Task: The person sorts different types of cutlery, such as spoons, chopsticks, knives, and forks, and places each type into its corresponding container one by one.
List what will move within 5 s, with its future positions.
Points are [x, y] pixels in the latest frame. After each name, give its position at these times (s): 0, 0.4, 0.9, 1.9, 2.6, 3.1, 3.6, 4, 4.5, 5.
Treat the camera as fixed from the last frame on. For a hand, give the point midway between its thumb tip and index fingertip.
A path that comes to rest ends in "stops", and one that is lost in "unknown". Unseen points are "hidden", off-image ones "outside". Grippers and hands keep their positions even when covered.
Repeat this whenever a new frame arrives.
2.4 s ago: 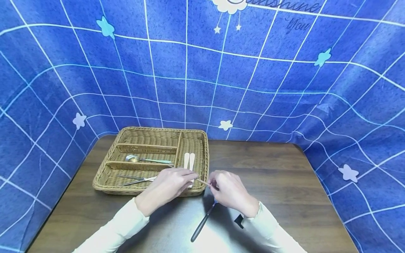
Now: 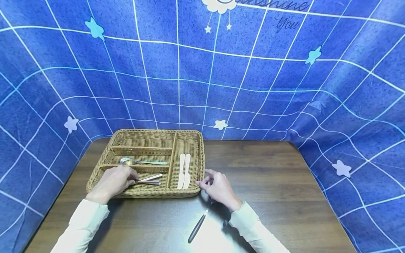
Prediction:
black-handled fork: [205, 214] [205, 214] [205, 214] [204, 216] [216, 209] [220, 208] [223, 197] [221, 181] [196, 178] [193, 181]
left hand: [133, 181] [101, 165] [90, 173] [90, 173] [90, 173] [90, 173] [91, 173] [119, 155] [183, 178] [182, 182]
right hand: [196, 176] [196, 176] [205, 186] [202, 213] [213, 212] [217, 210] [222, 200] [218, 185] [198, 184] [192, 185]

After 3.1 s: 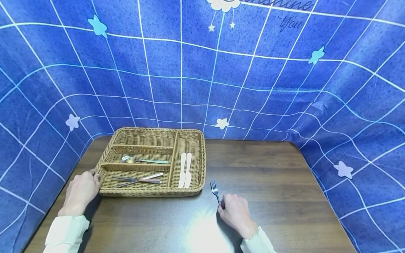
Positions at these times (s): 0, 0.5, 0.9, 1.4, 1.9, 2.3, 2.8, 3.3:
black-handled fork: [221, 208] [225, 197] [223, 181] [198, 178] [195, 181] [183, 177] [146, 141] [145, 135]
left hand: [91, 172] [92, 172] [120, 154] [185, 178] [183, 182] [171, 175] [137, 143] [137, 136]
right hand: [218, 210] [223, 200] [220, 184] [200, 184] [194, 185] [197, 172] stops

